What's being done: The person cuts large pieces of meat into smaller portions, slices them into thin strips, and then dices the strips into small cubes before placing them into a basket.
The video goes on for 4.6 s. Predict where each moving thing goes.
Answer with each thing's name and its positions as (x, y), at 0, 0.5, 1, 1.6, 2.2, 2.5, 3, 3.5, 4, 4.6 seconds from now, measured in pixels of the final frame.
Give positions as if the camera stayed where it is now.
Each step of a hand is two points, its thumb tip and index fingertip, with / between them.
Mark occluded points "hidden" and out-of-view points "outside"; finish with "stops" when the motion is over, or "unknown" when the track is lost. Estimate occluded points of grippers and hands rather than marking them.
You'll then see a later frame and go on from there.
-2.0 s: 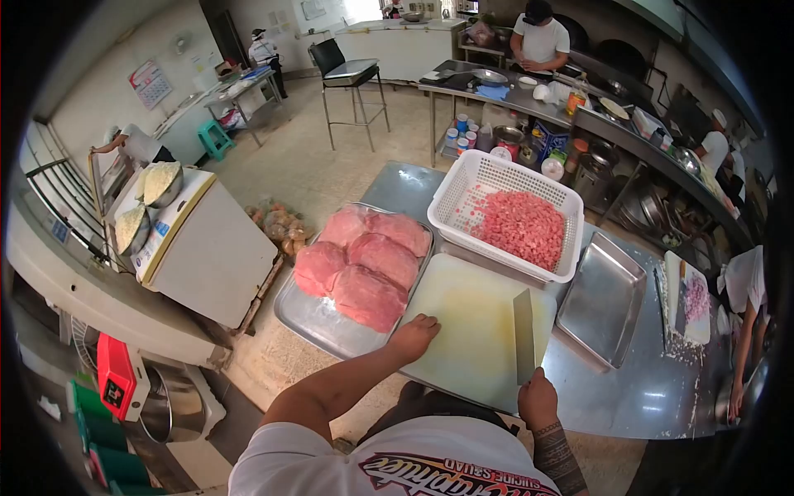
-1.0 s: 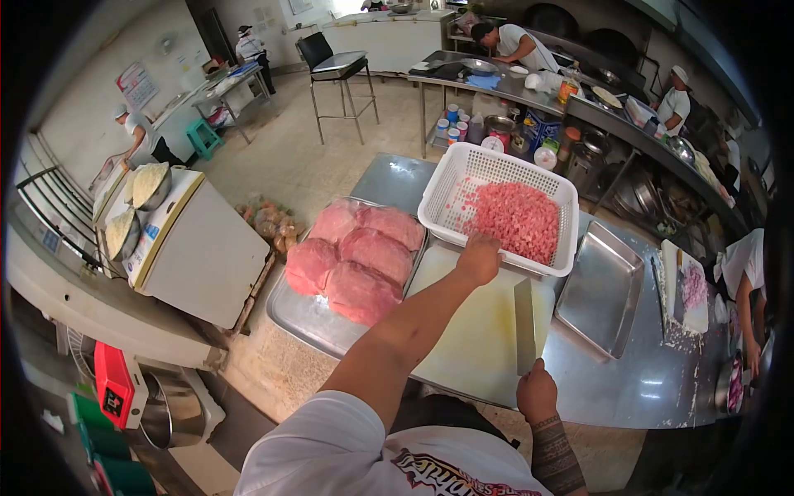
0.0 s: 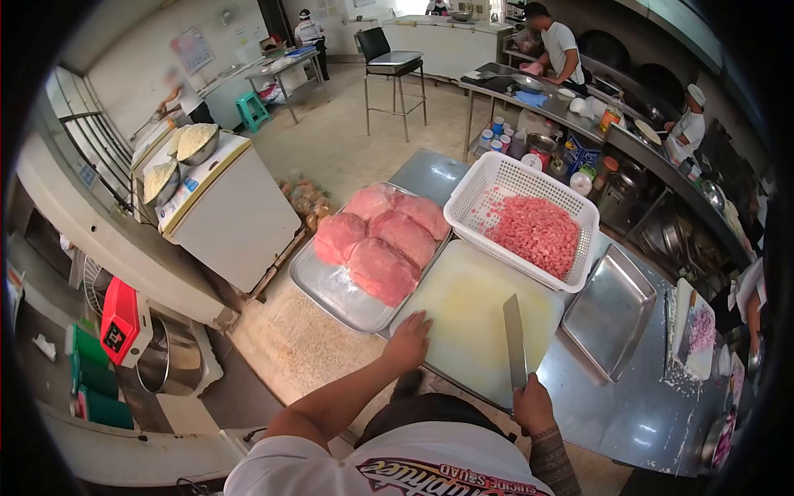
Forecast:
steel cleaver with wooden handle: (515, 342) (515, 342) (519, 342) (458, 298) (454, 292) (414, 262) (381, 230) (380, 226) (368, 223) (357, 209)
left hand: (425, 341)/(430, 320) (426, 343)/(429, 320) (398, 324)/(400, 311) (363, 324)/(360, 321) (360, 323)/(360, 320) (363, 295)/(364, 289) (322, 216)/(320, 211) (331, 208)/(325, 218) (333, 209)/(327, 223) (345, 217)/(344, 207)
right hand: (517, 390)/(527, 384) (519, 392)/(529, 383) (522, 386)/(530, 375) (460, 340)/(470, 331) (454, 336)/(465, 328) (435, 296)/(441, 286) (406, 248)/(411, 240) (402, 239)/(406, 240) (386, 224)/(390, 227) (380, 189)/(380, 193)

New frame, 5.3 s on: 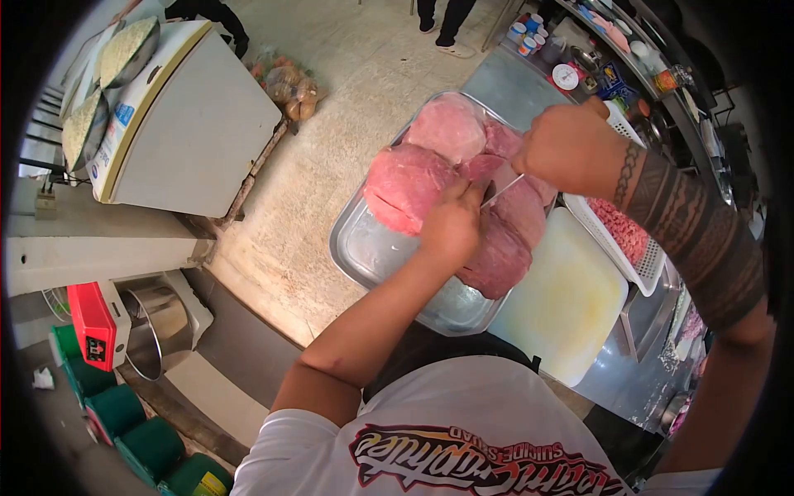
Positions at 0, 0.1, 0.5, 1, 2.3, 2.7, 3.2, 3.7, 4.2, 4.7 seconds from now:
steel cleaver with wooden handle: (502, 191) (508, 198) (515, 240) (500, 242) (525, 213) (519, 185) (499, 202) (508, 185) (519, 219) (518, 244)
left hand: (481, 204)/(486, 178) (482, 213)/(486, 186) (495, 257)/(507, 226) (405, 255)/(440, 207) (389, 206)/(439, 185) (387, 207)/(439, 182) (407, 230)/(450, 185) (490, 201)/(481, 188) (488, 235)/(495, 209) (504, 271)/(504, 231)
right hand: (548, 164)/(546, 162) (552, 180)/(548, 174) (557, 266)/(543, 236) (555, 267)/(542, 237) (577, 212)/(577, 209) (563, 173)/(564, 170) (565, 180)/(564, 180) (555, 161)/(553, 158) (561, 229)/(553, 212) (549, 266)/(547, 235)

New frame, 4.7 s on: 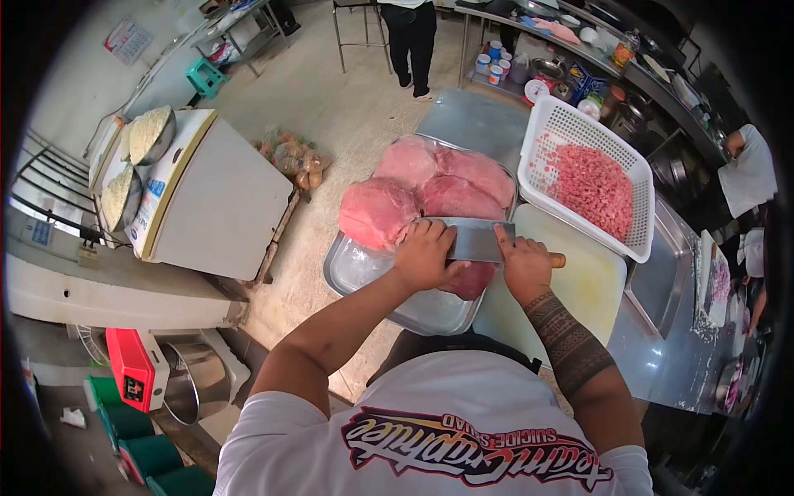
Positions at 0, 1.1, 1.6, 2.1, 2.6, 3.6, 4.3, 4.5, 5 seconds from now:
steel cleaver with wooden handle: (473, 239) (458, 240) (493, 248) (543, 285) (540, 288) (521, 262) (510, 232) (655, 173) (502, 262)
left hand: (464, 265)/(454, 231) (359, 232)/(390, 198) (380, 227)/(389, 189) (405, 216)/(402, 186) (400, 216)/(400, 189) (385, 303)/(361, 288) (363, 298)/(343, 283) (364, 298)/(344, 285) (393, 280)/(376, 263)
right hand: (512, 254)/(500, 226) (511, 257)/(501, 230) (539, 286)/(537, 272) (553, 329)/(552, 333) (552, 333)/(554, 328) (560, 295)/(562, 284) (558, 281)/(564, 272) (582, 277)/(582, 270) (549, 293)/(549, 282)

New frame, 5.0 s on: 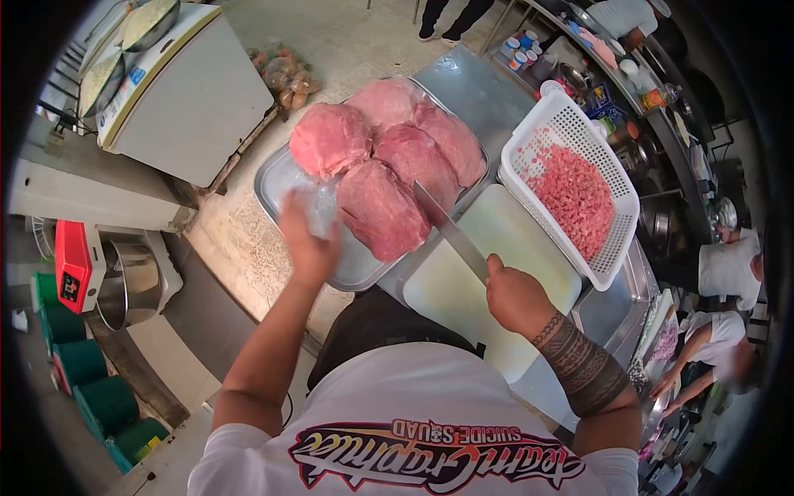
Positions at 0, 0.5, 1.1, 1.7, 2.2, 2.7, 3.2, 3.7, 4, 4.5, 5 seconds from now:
steel cleaver with wooden handle: (453, 233) (457, 230) (467, 226) (457, 222) (466, 238) (459, 244) (474, 254) (478, 266) (511, 274) (481, 253) (486, 252)
large oblong slab of raw meat: (382, 211) (382, 211) (382, 211) (382, 211) (382, 211) (382, 211) (382, 211) (382, 211) (382, 211) (395, 222) (395, 222)
left hand: (330, 217)/(316, 193) (506, 239)/(478, 236) (508, 227)/(483, 229) (501, 208)/(478, 217) (467, 240)/(469, 203) (381, 250)/(371, 187) (336, 169)/(329, 184) (326, 160)/(328, 175) (345, 201)/(346, 192) (364, 248)/(411, 229) (381, 234)/(426, 228)
right hand: (494, 284)/(497, 272) (496, 272)/(498, 272) (503, 264)/(509, 263) (498, 245)/(500, 248) (491, 263)/(489, 264) (480, 277)/(489, 268) (486, 302)/(482, 284) (483, 299)/(487, 306) (520, 307)/(526, 321) (511, 284)/(518, 289) (512, 287)/(521, 291)

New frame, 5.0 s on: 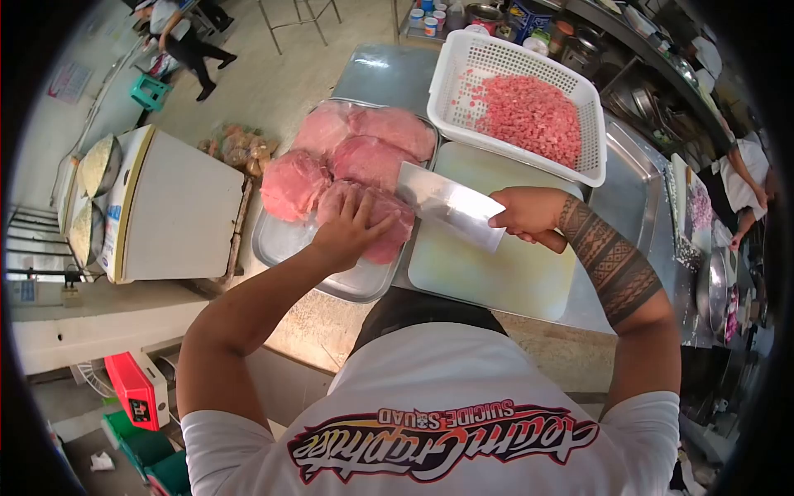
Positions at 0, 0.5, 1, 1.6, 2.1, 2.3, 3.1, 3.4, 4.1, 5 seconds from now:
steel cleaver with wooden handle: (452, 206) (481, 209) (500, 257) (552, 246) (554, 246) (551, 244) (532, 245) (529, 249) (530, 246) (537, 238)
large oblong slab of raw meat: (366, 222) (368, 191) (365, 226) (482, 246) (486, 251) stops
left hand: (361, 238)/(394, 213) (350, 197)/(380, 168) (351, 215)/(360, 206) (458, 298)/(489, 262) (507, 244)/(503, 213) (511, 246)/(507, 215) (517, 252)/(516, 216) stops
right hand: (492, 224)/(505, 224) (512, 254)/(522, 247) (507, 313)/(515, 306) (557, 296)/(559, 288) (553, 302)/(556, 290) (552, 305)/(556, 292) (542, 302)/(546, 289) (544, 298)/(544, 289) (542, 299)/(543, 286) (546, 294)/(547, 284)

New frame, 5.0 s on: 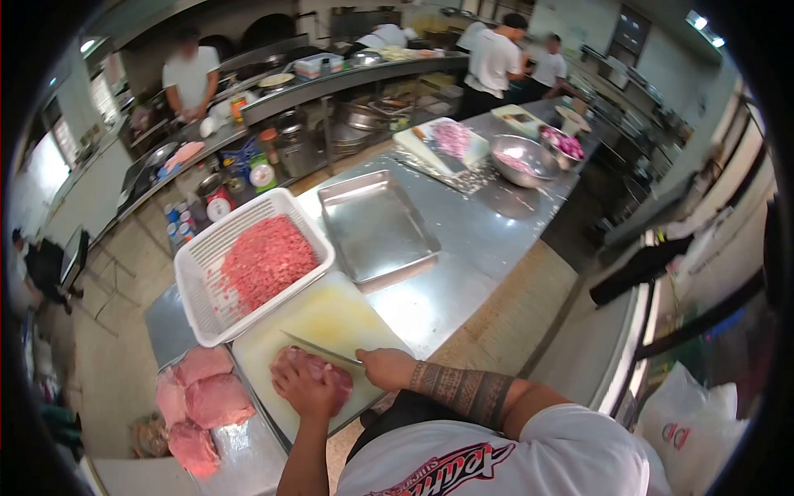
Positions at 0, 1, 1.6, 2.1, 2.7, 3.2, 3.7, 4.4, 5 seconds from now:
left hand: (328, 369)/(300, 351) (325, 367)/(299, 352) (308, 364)/(284, 347) (308, 365)/(287, 348) (308, 363)/(286, 347) (295, 362)/(281, 350) (288, 360)/(278, 352) (291, 363)/(279, 349) (295, 362)/(285, 347)
right hand: (370, 369)/(367, 361) (387, 369)/(377, 356) (380, 371)/(375, 363) (375, 377)/(372, 371) (379, 372)/(374, 366) (384, 364)/(379, 355) (382, 368)/(379, 360) (383, 367)/(380, 359) (376, 371)/(372, 360)

